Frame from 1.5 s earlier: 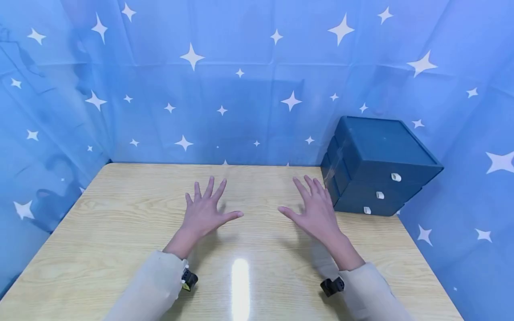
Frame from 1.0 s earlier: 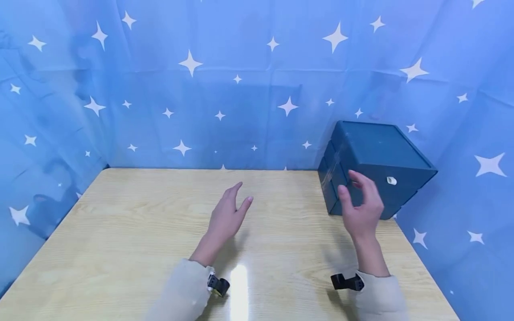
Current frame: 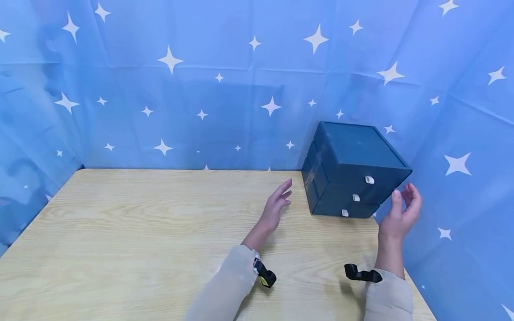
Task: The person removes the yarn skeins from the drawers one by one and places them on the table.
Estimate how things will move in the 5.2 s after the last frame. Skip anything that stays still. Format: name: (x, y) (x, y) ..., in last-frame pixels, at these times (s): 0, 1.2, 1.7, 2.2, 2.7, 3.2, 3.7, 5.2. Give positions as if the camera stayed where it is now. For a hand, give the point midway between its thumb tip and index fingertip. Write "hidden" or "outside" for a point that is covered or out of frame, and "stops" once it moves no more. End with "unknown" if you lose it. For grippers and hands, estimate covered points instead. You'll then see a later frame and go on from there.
dark teal three-drawer cabinet: (353, 169) (353, 170) (347, 170) (334, 170) (319, 169) (304, 169) (283, 169) (239, 166)
dark teal drawer with white pull tab: (369, 178) (368, 179) (357, 179) (341, 180) (324, 178) (308, 179) (284, 179) (240, 176)
dark teal drawer with white pull tab: (356, 196) (355, 197) (347, 198) (331, 198) (315, 197) (300, 197) (278, 197) (237, 193)
left hand: (296, 191) (326, 193) (320, 195) (304, 194) (287, 193) (272, 193) (250, 194) (209, 195)
right hand: (411, 188) (395, 199) (383, 200) (366, 203) (351, 201) (336, 207) (316, 208) (278, 193)

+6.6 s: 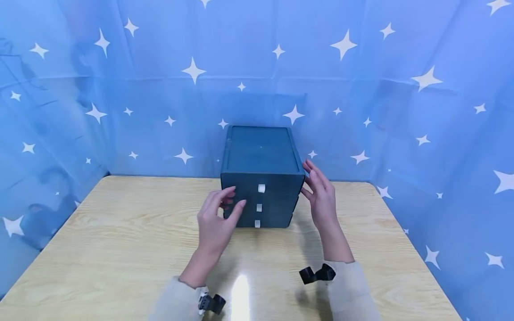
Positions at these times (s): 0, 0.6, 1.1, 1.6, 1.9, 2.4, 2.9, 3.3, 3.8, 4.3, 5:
dark teal drawer with white pull tab: (262, 186) (262, 186) (261, 186) (262, 191) (262, 194) (263, 199) (263, 204) stops
oval peach yarn skein: hidden hidden hidden (245, 181) (245, 181) (245, 181) (245, 181) (245, 181) (245, 181) (249, 205) (248, 206)
left hand: (246, 195) (272, 191) (270, 193) (269, 201) (268, 209) (267, 219) (266, 235) (269, 242) (253, 207) (257, 193) (254, 197)

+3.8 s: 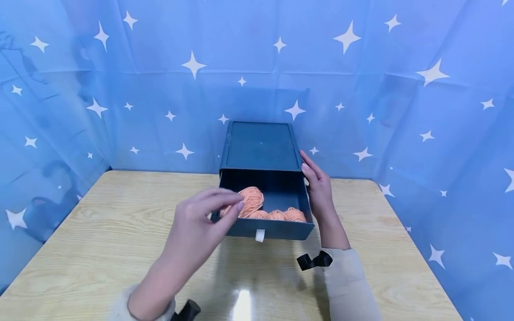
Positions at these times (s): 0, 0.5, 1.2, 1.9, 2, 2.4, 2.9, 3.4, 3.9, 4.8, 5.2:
oval peach yarn skein: (247, 202) (247, 202) (247, 202) (239, 183) (236, 180) (214, 173) (194, 165) (196, 170) (197, 177) (205, 186) (208, 190)
left hand: (250, 203) (256, 189) (253, 194) (247, 175) (245, 171) (216, 165) (198, 159) (202, 164) (207, 170) (216, 180) (220, 184)

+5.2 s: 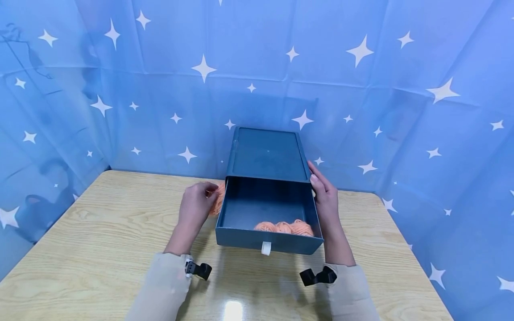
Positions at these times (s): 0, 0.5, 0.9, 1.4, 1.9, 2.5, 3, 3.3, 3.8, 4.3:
oval peach yarn skein: (218, 198) (217, 206) stops
left hand: (224, 190) (223, 196) (225, 198) (219, 181) (234, 178) (294, 207) (297, 222) (298, 229) (295, 224) (293, 230)

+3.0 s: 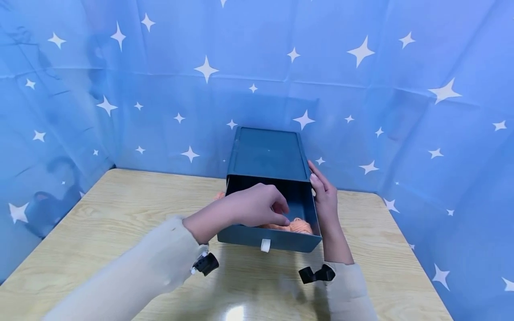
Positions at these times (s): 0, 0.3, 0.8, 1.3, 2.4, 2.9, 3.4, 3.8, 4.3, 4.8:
twisted peach yarn skein: (286, 226) (288, 227) (287, 225) (286, 225) (246, 179) (208, 175) (201, 184) (202, 189) (204, 200) (208, 205)
left hand: (296, 220) (298, 227) (295, 222) (293, 228) (249, 174) (210, 170) (204, 180) (205, 185) (208, 194) (213, 201)

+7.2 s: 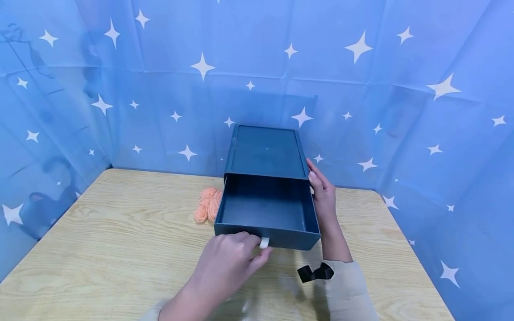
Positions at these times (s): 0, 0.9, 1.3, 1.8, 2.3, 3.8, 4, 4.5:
dark teal drawer with white pull tab: (267, 211) (266, 200) (266, 194) (266, 190) stops
dark teal drawer with white pull tab: hidden hidden (267, 211) (267, 211) (267, 211) (263, 213) (263, 216) (262, 222)
left hand: (267, 254) (267, 228) (269, 213) (271, 198) (271, 197) (262, 231) (261, 238) (259, 252)

